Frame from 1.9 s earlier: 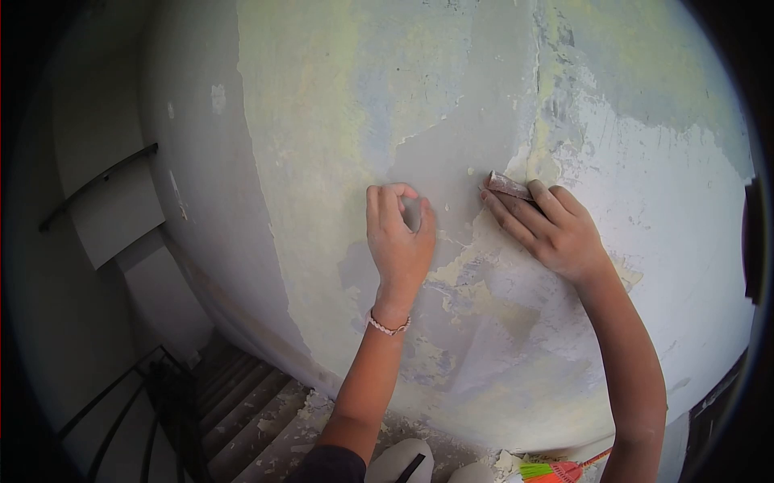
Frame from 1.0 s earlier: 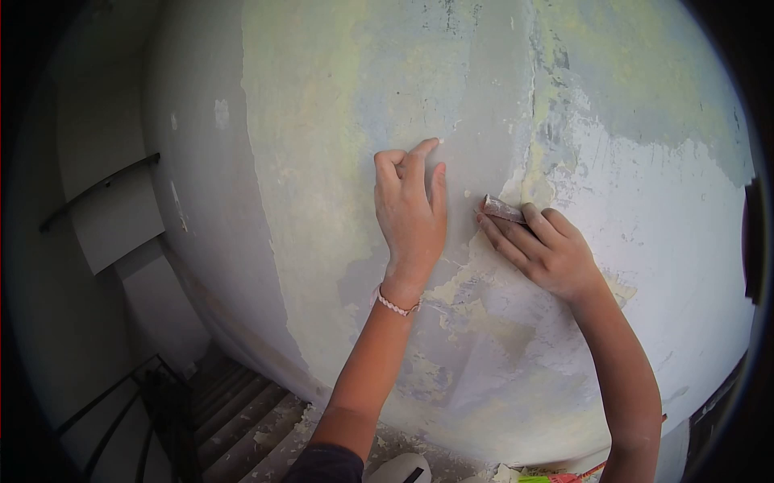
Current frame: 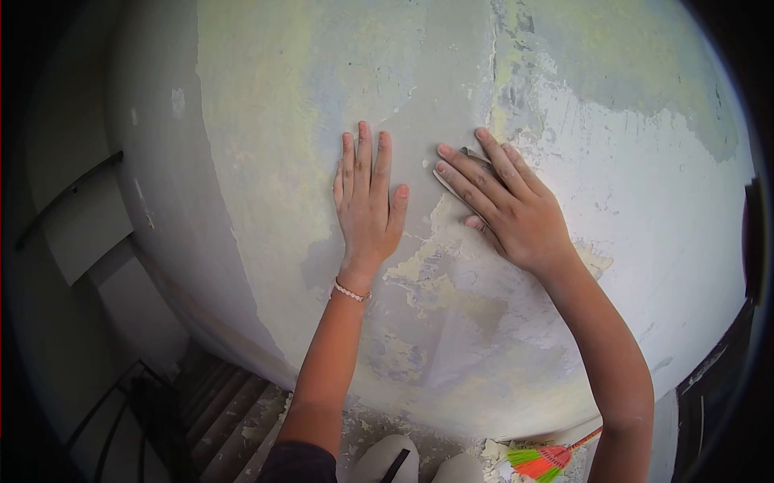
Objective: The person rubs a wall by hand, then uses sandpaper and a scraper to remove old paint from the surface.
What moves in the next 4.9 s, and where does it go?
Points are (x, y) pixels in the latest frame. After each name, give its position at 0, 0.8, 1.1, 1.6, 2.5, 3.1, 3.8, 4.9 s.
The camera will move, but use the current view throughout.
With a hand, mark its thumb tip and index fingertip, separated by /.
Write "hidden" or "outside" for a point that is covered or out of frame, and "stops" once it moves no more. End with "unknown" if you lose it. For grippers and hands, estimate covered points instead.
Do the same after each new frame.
folded piece of sandpaper: (469, 167) (481, 203) (458, 193) (463, 197) (488, 196) (478, 162) (489, 157) (561, 127)
right hand: (465, 226)/(445, 160) (480, 244)/(454, 202) (459, 238)/(433, 193) (472, 238)/(446, 201) (495, 213)/(464, 188) (483, 188)/(455, 165) (490, 180)/(463, 152) (555, 161)/(529, 127)

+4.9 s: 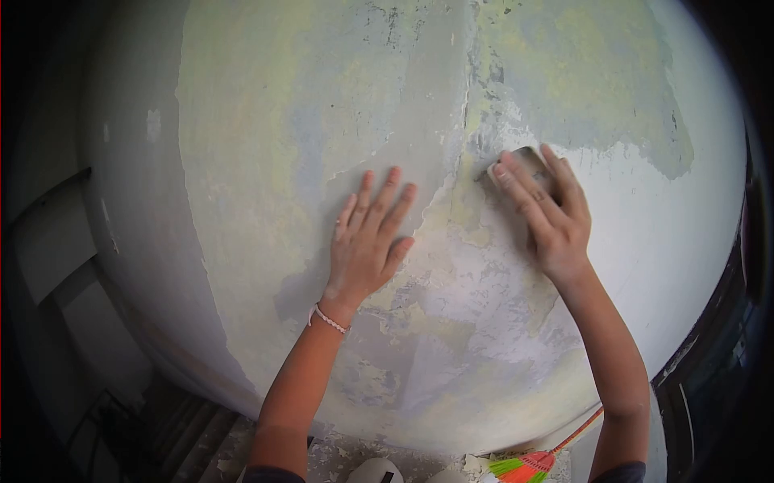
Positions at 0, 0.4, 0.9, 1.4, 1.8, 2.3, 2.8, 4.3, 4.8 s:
folded piece of sandpaper: (522, 169) (532, 173) (532, 167) (558, 168) (542, 121) (527, 99) (530, 110) (505, 93) (510, 176)
left hand: (412, 234)/(405, 182) (463, 158)/(472, 101) (471, 99)/(476, 47) unknown
right hand: (516, 198)/(495, 171) (528, 197)/(511, 166) (531, 191)/(517, 159) (549, 189)/(536, 159) (544, 155)/(520, 113) (530, 127)/(515, 79) (532, 132)/(520, 84) (503, 120)/(497, 72) (494, 193)/(508, 144)

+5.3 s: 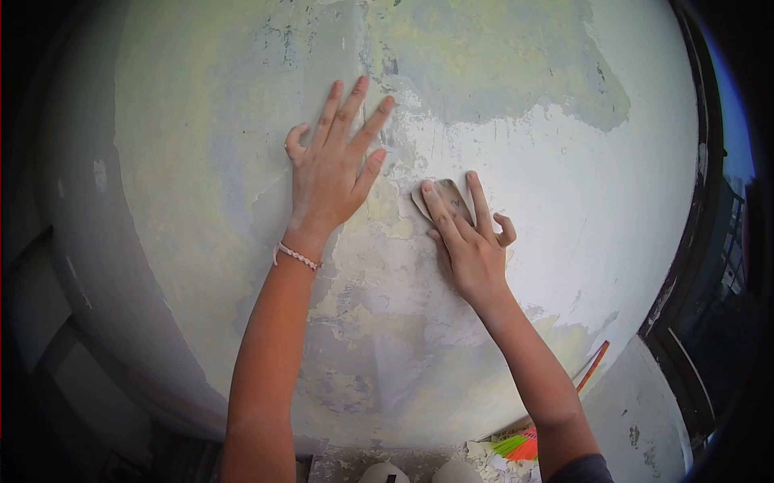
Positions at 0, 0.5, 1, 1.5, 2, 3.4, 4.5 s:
folded piece of sandpaper: (441, 202) (482, 245) (505, 303) (471, 309) (466, 291) (453, 285) (458, 304)
left hand: (376, 149)/(391, 102) (391, 194)/(426, 160) (375, 209)/(402, 178) (373, 208)/(398, 177) (367, 208)/(396, 178) (360, 215)/(387, 185) (355, 210)/(377, 179)
right hand: (438, 227)/(428, 189) (468, 262)/(467, 233) (483, 316)/(491, 290) (459, 327)/(454, 303) (457, 315)/(458, 284) (471, 289)/(447, 271) (468, 313)/(451, 292)

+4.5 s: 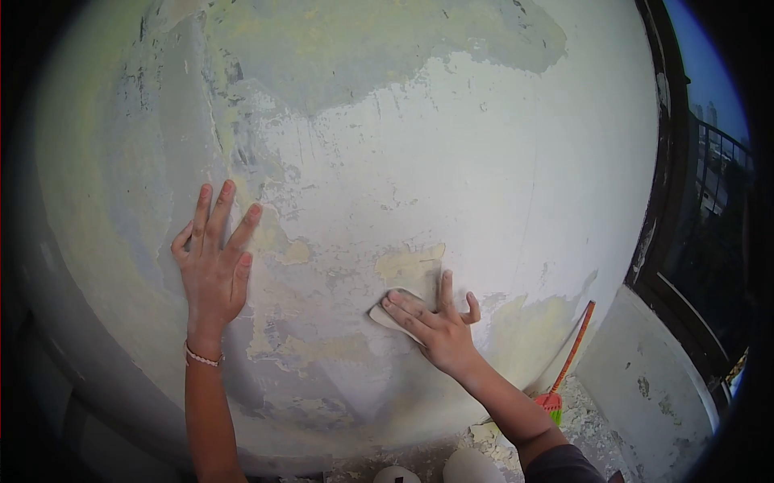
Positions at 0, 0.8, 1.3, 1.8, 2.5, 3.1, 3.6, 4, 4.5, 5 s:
folded piece of sandpaper: (398, 313) (412, 310) (487, 362) (520, 365) (508, 378) (504, 384) (453, 326) (445, 298) (444, 305) (445, 313)
right hand: (414, 319)/(385, 303) (423, 324)/(403, 298) (481, 369)/(486, 348) (525, 377)/(523, 361) (500, 382)/(525, 362) (498, 381)/(517, 361) (443, 332)/(448, 314) (440, 304)/(442, 289) (438, 310)/(441, 296) (441, 313)/(443, 299)

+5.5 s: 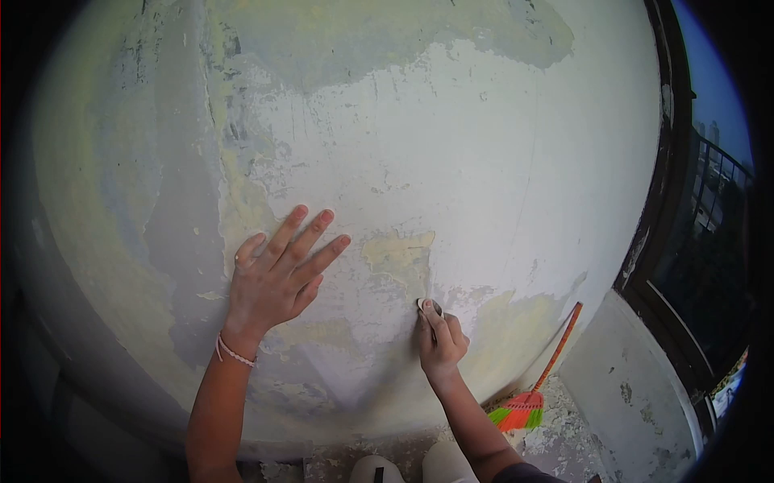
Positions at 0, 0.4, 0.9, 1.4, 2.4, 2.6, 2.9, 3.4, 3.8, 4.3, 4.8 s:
folded piece of sandpaper: (429, 312) (428, 304) (431, 303) (433, 301) (435, 288) (433, 254) (428, 283) (431, 275) (432, 245) (437, 235) (439, 242)
right hand: (424, 308)/(428, 296) (423, 305)/(426, 293) (426, 305)/(429, 292) (427, 303)/(430, 290) (432, 289)/(434, 276) (425, 262)/(429, 246) (425, 287)/(425, 272) (427, 271)/(429, 258) (428, 253)/(428, 237) (431, 245)/(431, 228) (435, 255)/(432, 237)

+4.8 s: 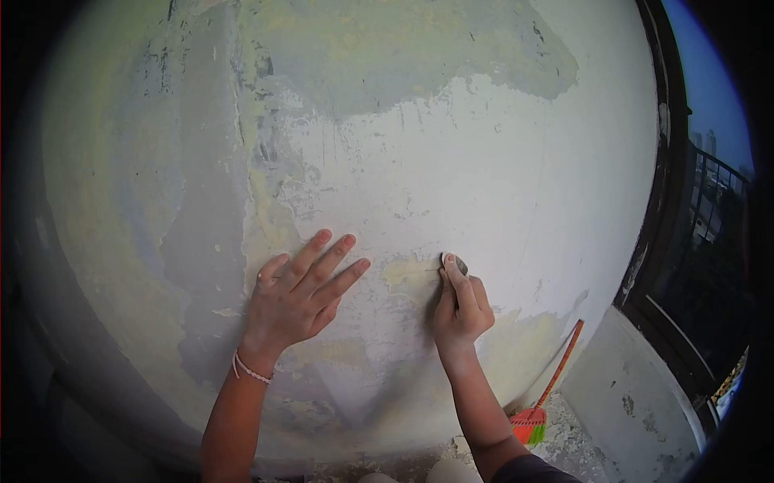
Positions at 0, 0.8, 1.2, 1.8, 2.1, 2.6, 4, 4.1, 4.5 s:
folded piece of sandpaper: (453, 264) (413, 262) (442, 261) (430, 261) (428, 263) (416, 263) (413, 264) (418, 269) (423, 257)
left hand: (331, 290)/(367, 264) (327, 289)/(363, 267) (329, 289)/(364, 265) (329, 288)/(365, 264) (331, 291)/(365, 264) (326, 292)/(356, 260) (325, 297)/(342, 258) stops
right hand: (448, 276)/(447, 260) (425, 260)/(417, 268) (440, 258)/(448, 270) (427, 260)/(438, 270) (437, 263)/(443, 273) (424, 260)/(439, 270) (423, 268)/(420, 274) (425, 270)/(422, 275) (427, 266)/(418, 257)

